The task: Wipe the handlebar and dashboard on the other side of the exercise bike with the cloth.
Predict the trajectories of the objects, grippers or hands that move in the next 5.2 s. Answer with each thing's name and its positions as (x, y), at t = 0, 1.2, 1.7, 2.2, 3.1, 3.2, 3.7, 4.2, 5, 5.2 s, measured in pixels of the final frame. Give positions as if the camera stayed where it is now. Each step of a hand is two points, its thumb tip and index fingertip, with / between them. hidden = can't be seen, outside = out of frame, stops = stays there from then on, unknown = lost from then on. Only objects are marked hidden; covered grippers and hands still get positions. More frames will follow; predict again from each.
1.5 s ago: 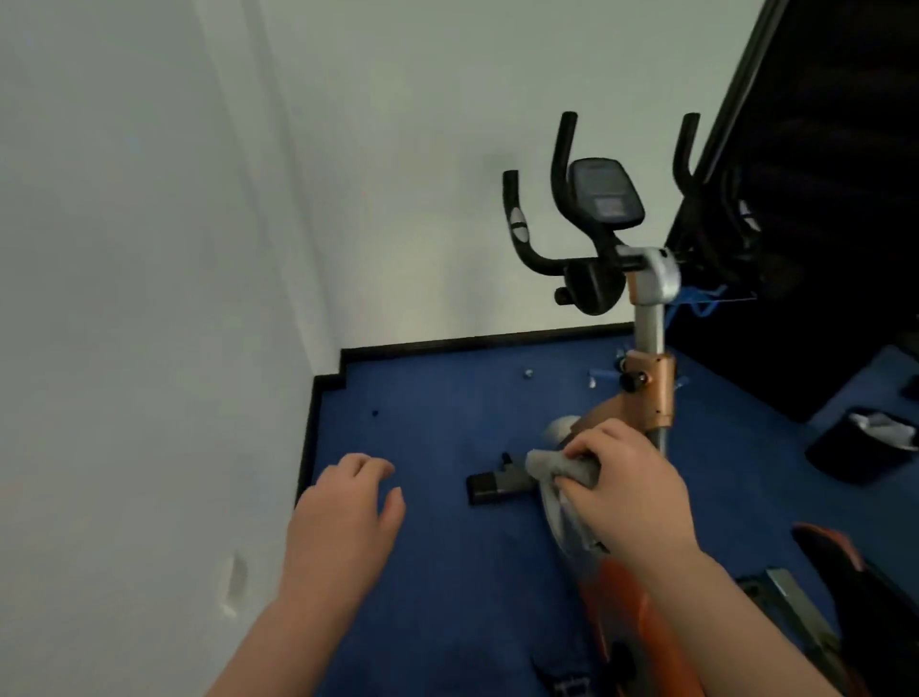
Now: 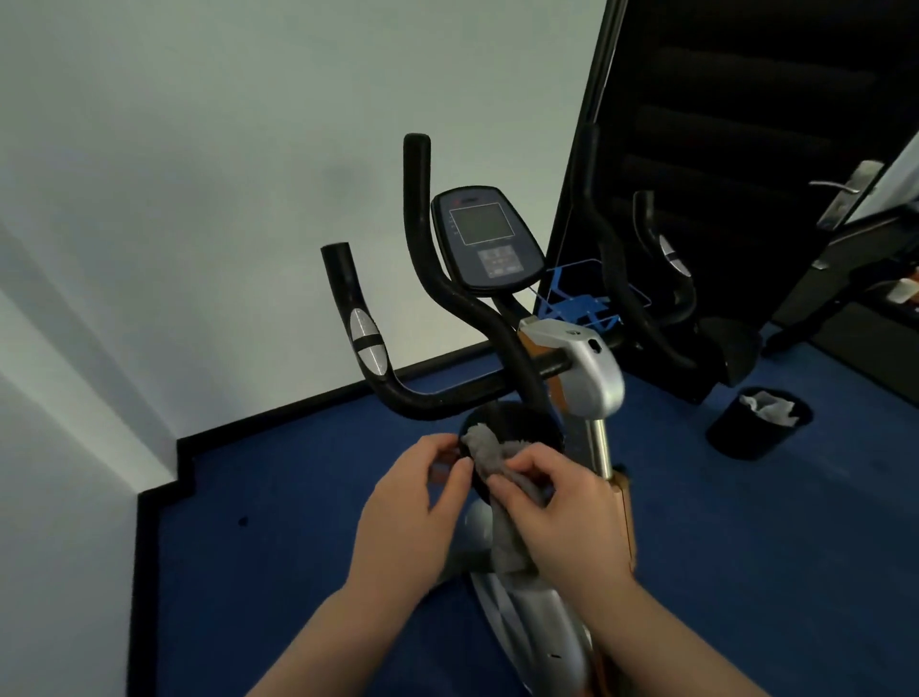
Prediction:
gray cloth: (501, 481) (517, 437) (561, 483) (506, 492) (558, 458) (563, 441) (548, 385) (507, 340) (489, 318) (501, 327)
left hand: (470, 461)/(470, 442) (470, 445)/(477, 429) (470, 447)/(480, 431) (465, 446)/(479, 426) (489, 427)/(499, 400) (491, 425)/(502, 399) (502, 389)/(499, 365) (521, 404)/(491, 368) (520, 396)/(484, 370) (404, 294)/(388, 274)
right hand: (492, 478)/(502, 481) (538, 454)/(528, 437) (568, 470)/(584, 454) (503, 478)/(507, 459) (563, 444)/(562, 416) (563, 423)/(563, 399) (550, 376)/(554, 367) (501, 331)/(510, 324) (480, 303)/(488, 298) (490, 327)/(501, 315)

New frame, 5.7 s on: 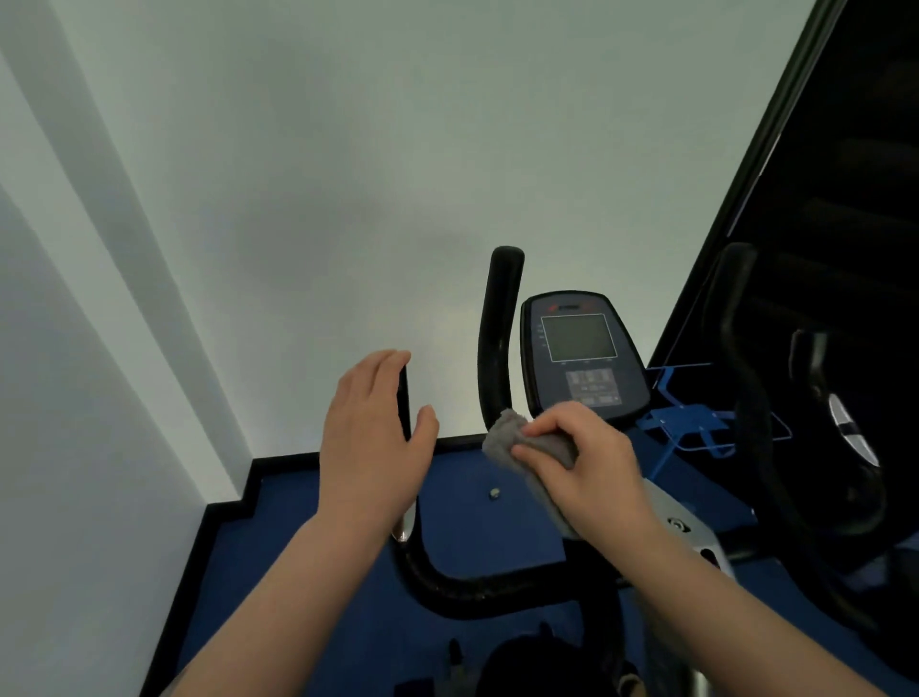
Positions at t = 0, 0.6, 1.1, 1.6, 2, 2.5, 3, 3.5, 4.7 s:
gray cloth: (523, 457) (487, 370) (534, 276) (521, 331) (519, 355) (458, 291) (464, 381) (537, 494) (532, 442)
left hand: (423, 405)/(407, 351) (424, 403)/(408, 356) (421, 406)/(407, 353) (421, 406)/(407, 355) (420, 403)/(406, 358) (420, 404)/(406, 353) (420, 409)/(406, 358) (485, 514)/(496, 486) (535, 582)/(543, 565)
right hand: (516, 451)/(528, 441) (483, 354)/(490, 351) (530, 256)/(530, 240) (522, 288)/(521, 282) (516, 321)/(517, 336) (503, 305)/(485, 299) (459, 370)/(454, 361) (543, 498)/(529, 484) (526, 422)/(529, 433)

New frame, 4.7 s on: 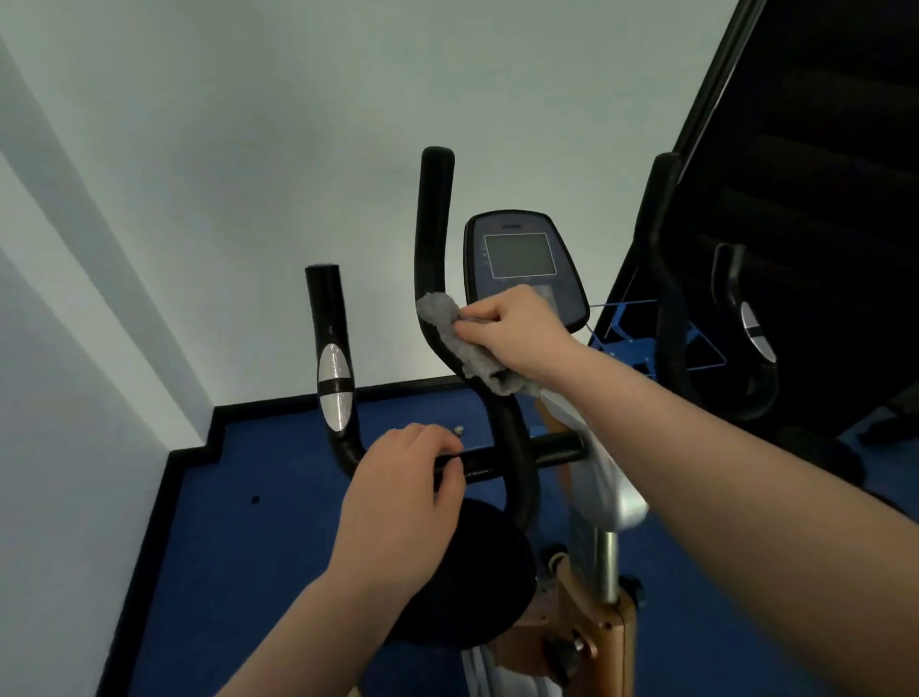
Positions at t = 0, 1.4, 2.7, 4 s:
gray cloth: (465, 345) (561, 410) (474, 445) (367, 471)
left hand: (459, 457)/(468, 444) (468, 479)/(484, 460) (422, 520)/(409, 496) (293, 407)/(293, 416)
right hand: (458, 325)/(463, 338) (563, 416)/(569, 410) (460, 441)/(464, 430) (350, 469)/(384, 464)

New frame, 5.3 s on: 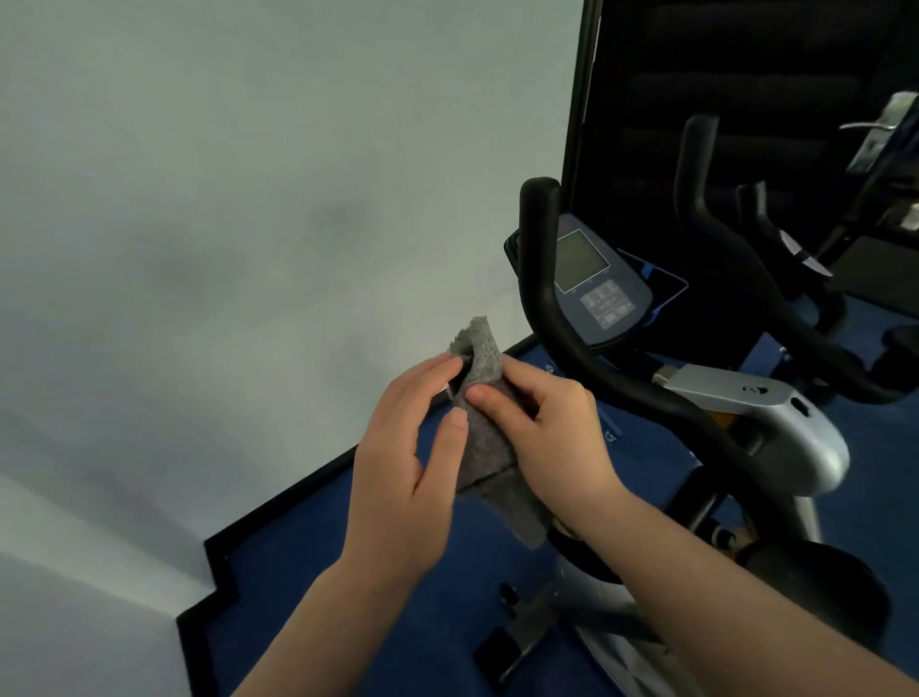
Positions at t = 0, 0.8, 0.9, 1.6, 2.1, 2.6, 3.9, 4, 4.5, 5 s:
gray cloth: (488, 431) (502, 460) (500, 468) (591, 546) (629, 526) (677, 479) (472, 409) (473, 399) (521, 478) outside
left hand: (453, 405)/(462, 358) (456, 405)/(464, 352) (455, 402)/(467, 353) (541, 488)/(552, 432) (547, 493)/(554, 433) (545, 499)/(554, 440) (455, 415)/(464, 356) (455, 417)/(463, 356) (471, 481)/(481, 412) outside
right hand: (471, 385)/(459, 378) (474, 405)/(485, 427) (471, 399)/(493, 434) (584, 533)/(588, 541) (589, 549)/(648, 490) (641, 507)/(664, 455) (467, 399)/(489, 411) (463, 399)/(479, 405) (539, 495)/(542, 480) outside

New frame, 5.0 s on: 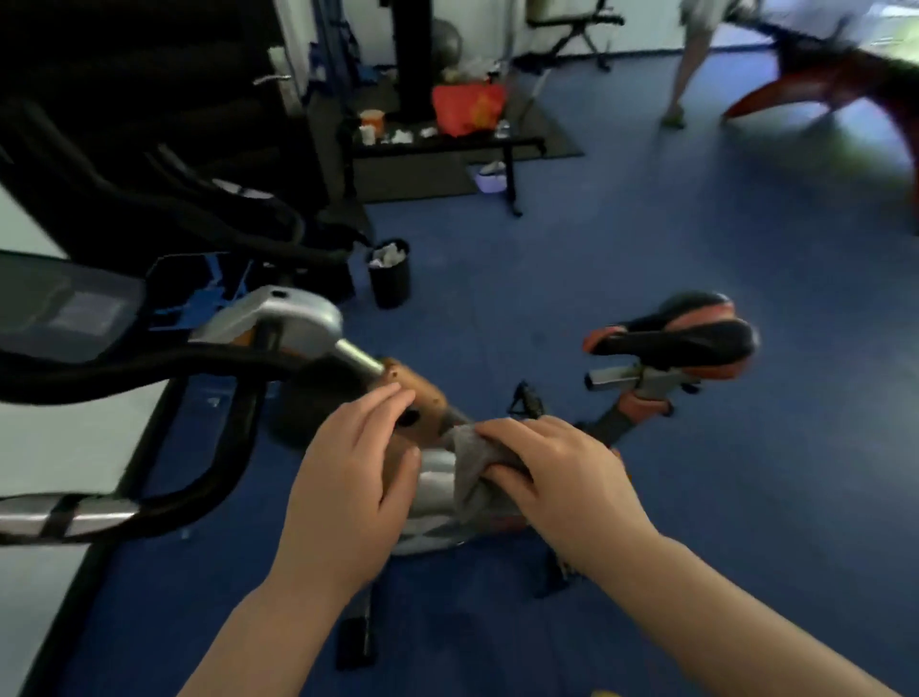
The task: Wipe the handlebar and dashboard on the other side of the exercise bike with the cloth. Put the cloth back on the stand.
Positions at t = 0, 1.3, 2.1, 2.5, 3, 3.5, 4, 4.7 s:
gray cloth: (480, 471) outside (718, 161) (615, 134) (486, 115) (359, 135) (244, 172) (197, 293)
left hand: (415, 447)/(412, 391) (814, 261)/(794, 238) (697, 198)/(672, 191) (607, 162)/(583, 158) (494, 145)/(473, 145) (353, 157)/(332, 158) (226, 193)/(205, 196) (175, 282)/(162, 288)
right hand: (487, 465)/(476, 434) outside (717, 153)/(707, 149) (612, 126)/(601, 121) (481, 108)/(471, 106) (353, 130)/(341, 128) (235, 166)/(226, 167) (192, 288)/(191, 291)

